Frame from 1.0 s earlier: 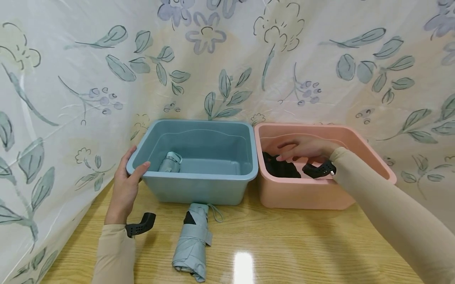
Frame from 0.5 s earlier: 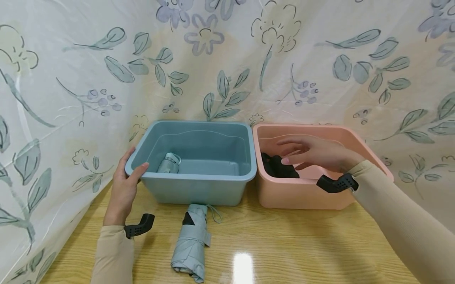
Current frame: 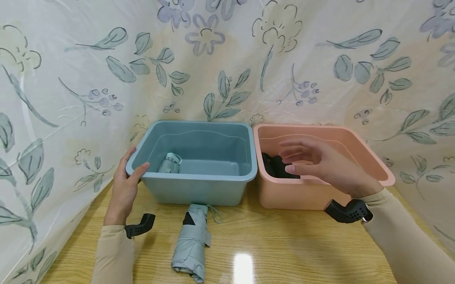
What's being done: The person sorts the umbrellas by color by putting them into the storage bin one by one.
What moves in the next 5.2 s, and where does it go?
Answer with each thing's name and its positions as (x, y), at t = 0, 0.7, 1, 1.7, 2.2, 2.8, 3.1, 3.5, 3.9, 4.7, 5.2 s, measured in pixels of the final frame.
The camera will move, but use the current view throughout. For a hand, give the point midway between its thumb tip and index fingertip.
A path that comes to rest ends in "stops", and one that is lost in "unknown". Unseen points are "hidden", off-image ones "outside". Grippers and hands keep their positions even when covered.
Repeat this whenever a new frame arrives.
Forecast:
light blue folded umbrella: (192, 242) (192, 242) (192, 242) (192, 242) (192, 242) (193, 241) (193, 241) (194, 243) (198, 244) (204, 247) (211, 234)
right hand: (285, 158) (268, 198) (250, 213) (212, 234) (193, 232) (183, 232) (180, 233) (182, 242) (182, 246) (193, 244) (198, 226)

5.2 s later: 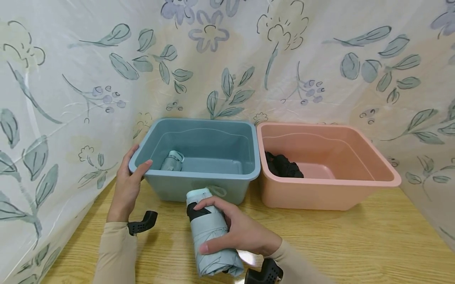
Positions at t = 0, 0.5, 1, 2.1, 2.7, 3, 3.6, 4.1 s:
light blue folded umbrella: (211, 234) (205, 218) (202, 169) (177, 151) (176, 161) (178, 162) (181, 163) (181, 163)
right hand: (199, 226) (193, 209) (187, 159) (169, 138) (168, 151) (169, 157) (168, 150) (179, 145)

